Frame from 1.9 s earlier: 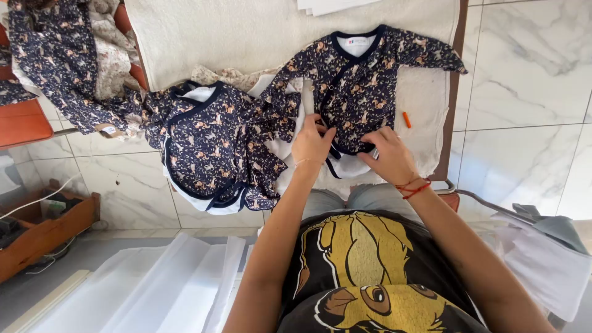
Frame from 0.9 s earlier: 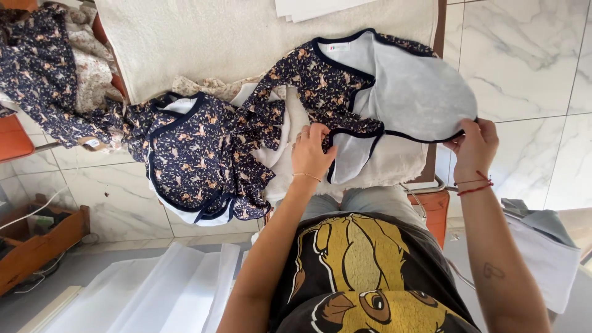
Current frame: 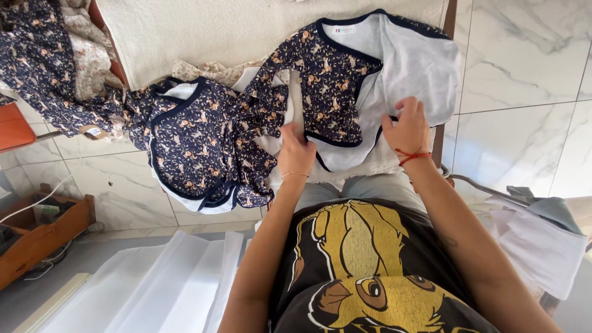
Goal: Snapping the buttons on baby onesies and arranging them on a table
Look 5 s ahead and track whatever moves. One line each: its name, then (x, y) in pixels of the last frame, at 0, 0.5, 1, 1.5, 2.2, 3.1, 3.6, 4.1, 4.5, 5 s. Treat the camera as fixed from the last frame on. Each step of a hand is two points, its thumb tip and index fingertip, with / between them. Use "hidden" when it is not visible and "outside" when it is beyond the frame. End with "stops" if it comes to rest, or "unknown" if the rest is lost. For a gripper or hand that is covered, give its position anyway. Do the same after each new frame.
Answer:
left hand: (310, 146)/(298, 128) (330, 158)/(325, 160) (321, 154)/(308, 153) (310, 131)/(314, 135) (328, 127)/(321, 125) (334, 150)/(332, 145) (329, 144)/(325, 141) (319, 141)/(325, 141) (305, 118)/(298, 111) (340, 112)/(339, 88)
right hand: (385, 118)/(398, 109) (387, 122)/(392, 123) (389, 119)/(391, 111) (381, 104)/(378, 99) (367, 105)/(369, 106) (376, 130)/(375, 133) (372, 110)/(367, 112) (380, 146)/(370, 149) (373, 134)/(384, 129) (374, 138)/(385, 121)

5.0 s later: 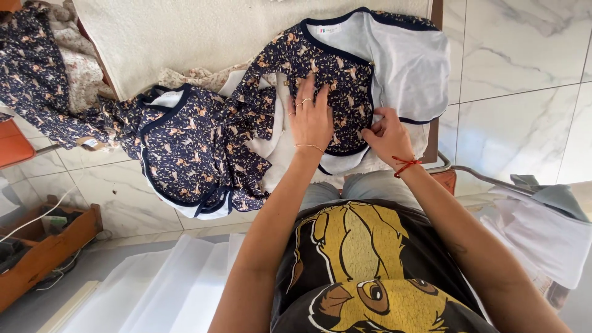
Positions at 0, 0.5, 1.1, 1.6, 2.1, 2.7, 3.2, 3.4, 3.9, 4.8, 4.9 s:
navy animal-print baby onesie: (346, 93) (345, 88) (338, 74) (312, 70) (308, 69) (338, 78) (342, 92) (343, 92) (348, 95) (344, 56) (344, 57)
left hand: (329, 109)/(326, 86) (349, 85)/(332, 77) (291, 48)/(292, 37) (232, 83)/(227, 69) (240, 101)/(236, 85) (346, 142)/(346, 133) (301, 111)/(276, 85) (313, 117)/(310, 108) (287, 66)/(278, 54) (323, 105)/(310, 117) (310, 101)/(305, 111)
right hand: (365, 134)/(376, 115) (361, 111)/(353, 101) (357, 90)/(352, 52) (334, 85)/(327, 46) (376, 49)/(384, 31) (492, 44)/(507, 42) (414, 81)/(413, 73) (382, 50)/(373, 35) (384, 20)/(377, 11) (364, 85)/(374, 79) (365, 83)/(376, 83)

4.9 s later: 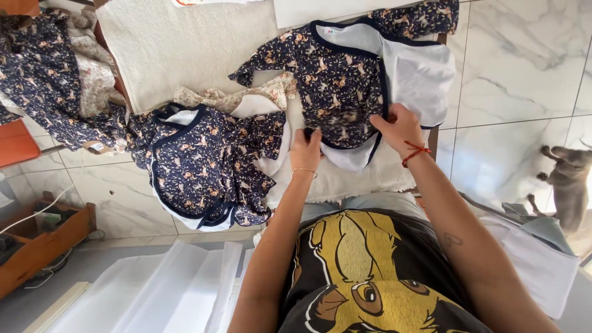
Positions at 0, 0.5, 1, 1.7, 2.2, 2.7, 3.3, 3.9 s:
navy animal-print baby onesie: (353, 91) (350, 95) (352, 96) (345, 92) (350, 95) (349, 91) (337, 88) (346, 92)
small orange marking crayon: hidden hidden hidden hidden hidden hidden (380, 100) (433, 118)
left hand: (319, 130)/(313, 137) (334, 165)/(326, 170) (311, 133)/(312, 139) (348, 96)/(330, 64) (402, 131)/(410, 129) (383, 124)/(392, 96) (362, 120)/(350, 107) (399, 163)/(417, 142)
right hand: (372, 117)/(382, 117) (370, 142)/(383, 138) (386, 128)/(378, 133) (335, 129)/(353, 98) (440, 109)/(450, 109) (437, 104)/(437, 93) (405, 87)/(411, 79) (435, 112)/(435, 100)

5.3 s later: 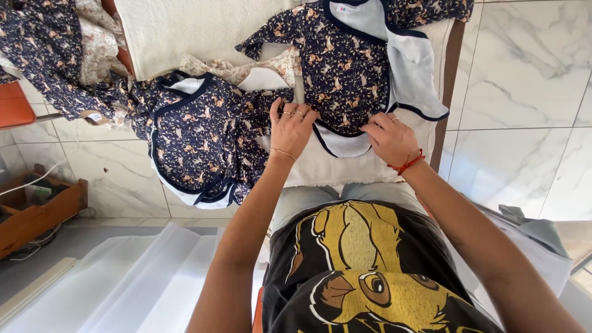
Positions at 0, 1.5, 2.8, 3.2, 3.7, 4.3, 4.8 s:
navy animal-print baby onesie: (356, 72) (354, 72) (351, 76) stops
left hand: (309, 113)/(312, 116) (350, 121)/(355, 91) (339, 142)/(338, 136) (334, 142)/(331, 139) stops
right hand: (371, 128)/(368, 130) (357, 139)/(363, 133) (352, 140)/(356, 135) (355, 141)/(356, 134) (352, 136)/(351, 131) (341, 135)/(342, 133) (351, 127)/(352, 125)

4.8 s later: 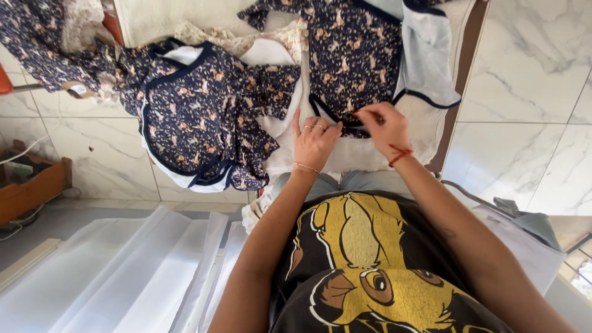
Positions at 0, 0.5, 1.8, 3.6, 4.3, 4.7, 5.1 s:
navy animal-print baby onesie: (361, 59) (359, 59) (363, 50) hidden outside stops
navy animal-print baby onesie: (190, 113) (190, 113) (190, 113) (190, 113) (183, 129) (278, 155) (376, 134)
small orange marking crayon: (357, 114) (363, 123) hidden hidden (219, 90) hidden hidden
left hand: (340, 127)/(340, 125) (342, 123)/(337, 122) (335, 123)/(318, 106) (241, 52)/(220, 24) (158, 111)/(150, 115) (182, 158)/(192, 136) (294, 109)/(286, 102)
right hand: (360, 111)/(360, 109) (363, 120)/(363, 116) (449, 109)/(442, 96) unknown

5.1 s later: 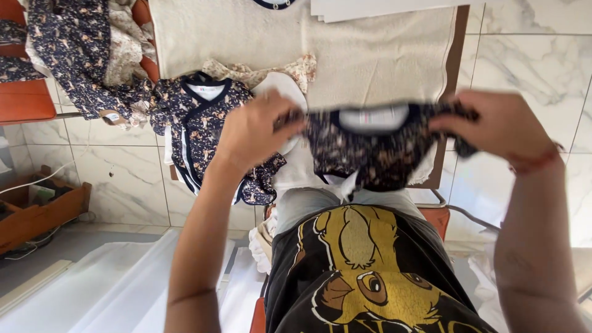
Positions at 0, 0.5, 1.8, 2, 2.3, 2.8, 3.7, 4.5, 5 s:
navy animal-print baby onesie: (372, 146) (365, 98) (365, 102) stops
left hand: (302, 120)/(296, 115) (340, 138)/(329, 123) (329, 135)/(333, 131) (329, 134)/(333, 130) (337, 163)/(321, 154) (341, 161)/(328, 168) (335, 163)/(350, 161) (350, 160)/(346, 150) (351, 154)/(346, 153)
right hand: (435, 123)/(441, 122) (342, 125)/(357, 132) (402, 76)/(405, 83) (402, 78)/(408, 81) (384, 150)/(376, 143) (374, 160)/(370, 156) (372, 161)/(373, 158) (358, 157)/(361, 154) (359, 151)/(362, 152)

